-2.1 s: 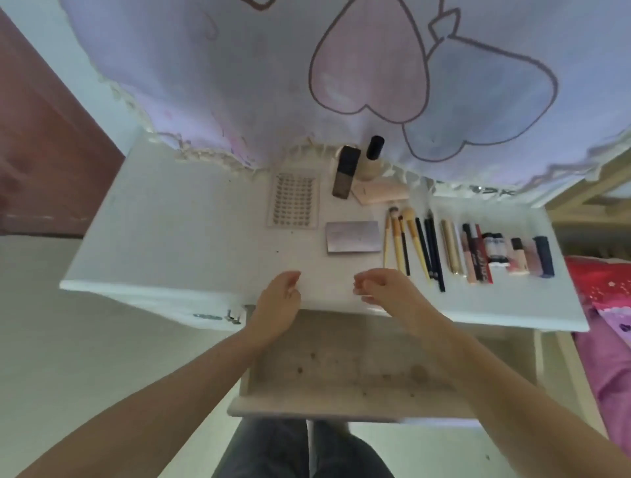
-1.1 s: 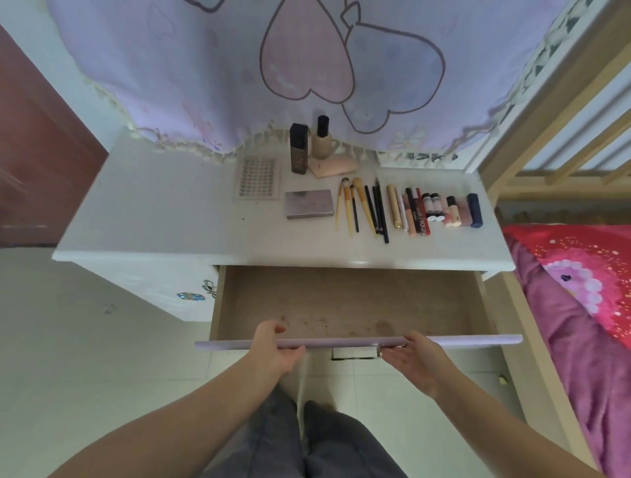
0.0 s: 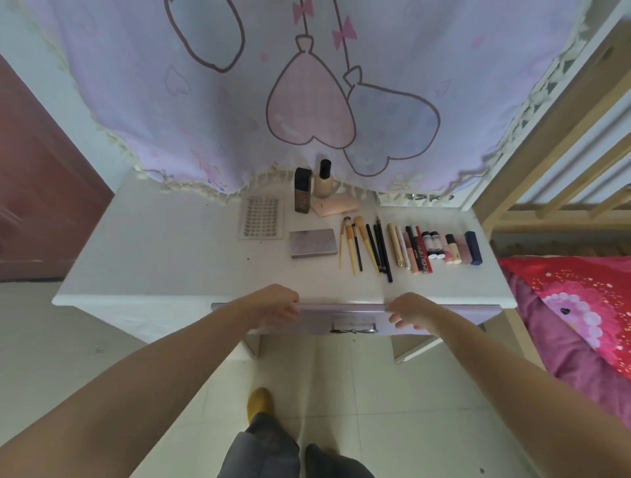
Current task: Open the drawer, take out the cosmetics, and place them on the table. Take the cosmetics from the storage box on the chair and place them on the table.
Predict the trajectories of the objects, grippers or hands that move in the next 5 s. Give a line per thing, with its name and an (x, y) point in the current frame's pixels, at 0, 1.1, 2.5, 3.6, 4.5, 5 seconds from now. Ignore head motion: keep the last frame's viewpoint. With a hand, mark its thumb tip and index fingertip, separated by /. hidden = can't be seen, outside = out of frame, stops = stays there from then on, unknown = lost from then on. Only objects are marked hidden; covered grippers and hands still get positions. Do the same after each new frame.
lilac wooden vanity drawer: (355, 317) (324, 428) stops
left hand: (298, 300)/(298, 303) (359, 416)/(385, 398) unknown
right hand: (392, 309)/(389, 313) (379, 468)/(410, 462) unknown

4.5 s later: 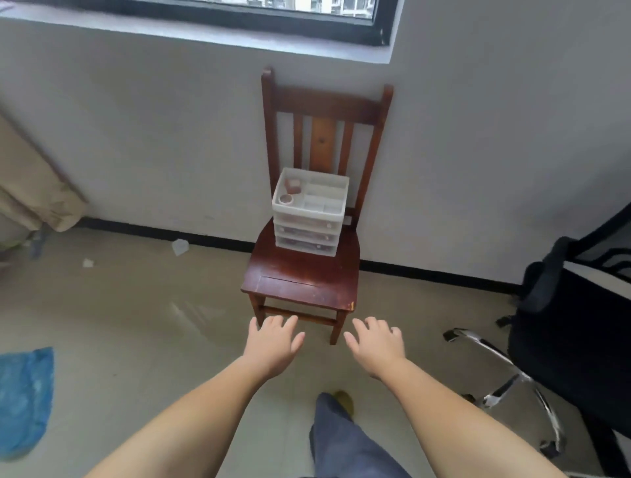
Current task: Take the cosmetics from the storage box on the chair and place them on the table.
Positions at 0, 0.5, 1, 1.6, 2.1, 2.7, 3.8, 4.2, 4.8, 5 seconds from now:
small round white cosmetic jar: (286, 199) (286, 199) (286, 195) (287, 190) (253, 235) outside hidden hidden hidden hidden
pink square blush compact: (293, 186) (293, 186) (290, 185) (295, 176) (268, 211) outside hidden hidden hidden hidden
tiny clear square case: hidden (294, 168) hidden hidden (268, 204) outside hidden hidden hidden hidden
left hand: (300, 332)/(294, 316) (279, 219)/(282, 219) (284, 201)/(287, 197) (284, 195)/(285, 187) (258, 241)/(246, 233) outside unknown
right hand: (348, 331)/(355, 321) (324, 207)/(328, 203) (292, 187)/(289, 182) (299, 179)/(296, 175) (275, 214)/(268, 207) outside unknown

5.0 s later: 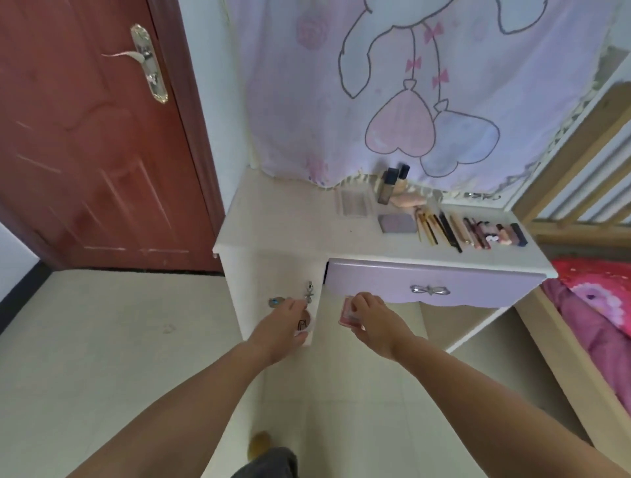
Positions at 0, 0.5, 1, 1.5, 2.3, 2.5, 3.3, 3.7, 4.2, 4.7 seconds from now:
small round white cosmetic jar: (303, 321) (295, 201) (305, 189) (302, 187) (302, 187) (302, 187) hidden hidden hidden hidden
pink square blush compact: (349, 312) (318, 201) (318, 188) (318, 181) (317, 185) (317, 185) hidden hidden hidden hidden
tiny clear square case: (353, 312) (321, 204) (321, 194) (322, 185) (319, 206) hidden hidden hidden hidden hidden
left hand: (307, 329)/(306, 305) (298, 209)/(296, 199) (306, 196)/(305, 187) (297, 201)/(296, 186) (305, 185)/(304, 186) (360, 193)/(356, 198) outside unknown
right hand: (354, 322)/(355, 305) (321, 212)/(323, 201) (321, 197)/(321, 190) (324, 191)/(324, 188) (346, 206)/(352, 205) (389, 223)/(400, 222) outside unknown

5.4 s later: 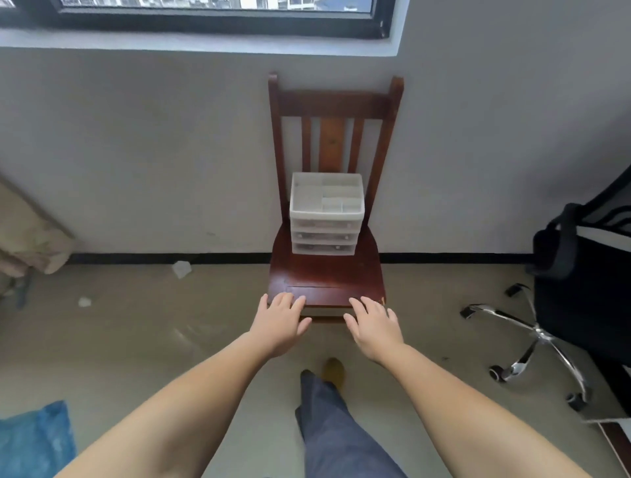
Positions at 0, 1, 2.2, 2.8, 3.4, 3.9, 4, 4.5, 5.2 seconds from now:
round pink makeup puff: hidden hidden hidden (318, 237) (321, 242) (306, 226) (293, 223) (226, 264) outside
small clear eyeshadow palette: hidden hidden (334, 233) (334, 235) (339, 248) (331, 229) (323, 224) (244, 241) outside
translucent plastic organizer drawer: (324, 238) (331, 230) (328, 241) (328, 241) (330, 217) (316, 206) (316, 206) hidden hidden
left hand: (308, 314)/(302, 292) (299, 221)/(307, 203) (312, 241)/(325, 222) (315, 246)/(317, 226) (325, 247)/(318, 235) (311, 235)/(300, 223) (298, 233)/(288, 219) (239, 275)/(207, 262) outside
right hand: (348, 312)/(352, 296) (325, 233)/(325, 222) (333, 239)/(336, 232) (335, 238)/(339, 228) (339, 248)/(342, 234) (332, 234)/(336, 230) (327, 230)/(328, 223) (253, 240)/(236, 232) outside

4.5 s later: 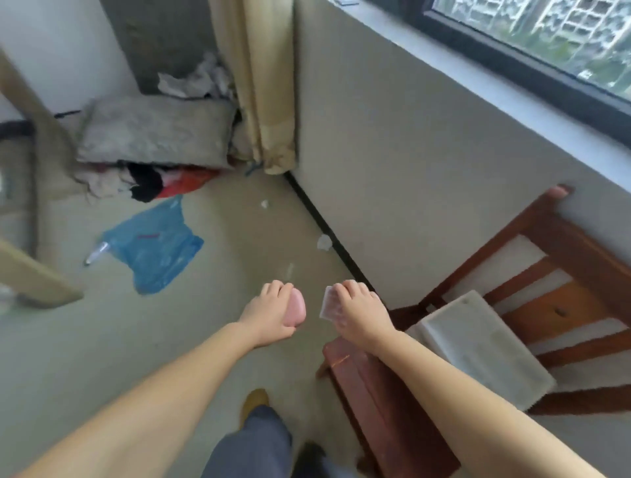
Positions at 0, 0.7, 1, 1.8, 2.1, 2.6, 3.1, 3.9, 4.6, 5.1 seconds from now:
round pink makeup puff: (294, 306) outside hidden hidden hidden hidden hidden hidden hidden hidden
small clear eyeshadow palette: (331, 305) outside outside hidden hidden hidden hidden hidden hidden hidden
left hand: (295, 325)/(291, 285) outside outside unknown
right hand: (338, 313)/(335, 289) outside outside unknown

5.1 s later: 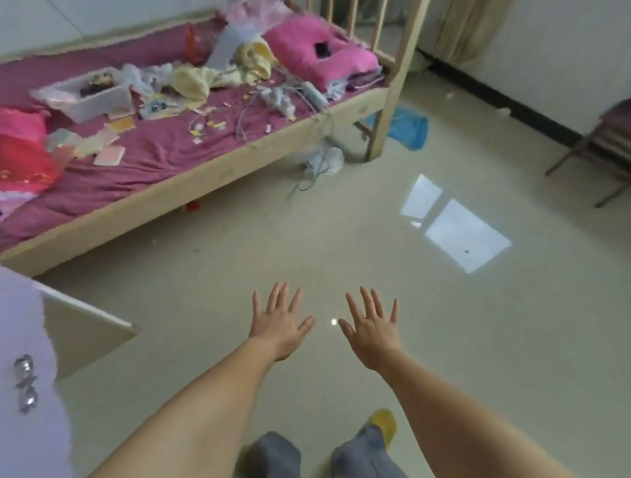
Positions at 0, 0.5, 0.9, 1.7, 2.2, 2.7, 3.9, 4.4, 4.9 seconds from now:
left hand: (311, 313)/(297, 284) (524, 304)/(506, 285) (586, 233)/(573, 224) outside outside outside outside outside outside
right hand: (340, 317)/(349, 291) (552, 325)/(554, 323) (610, 251)/(612, 255) outside outside outside outside outside outside

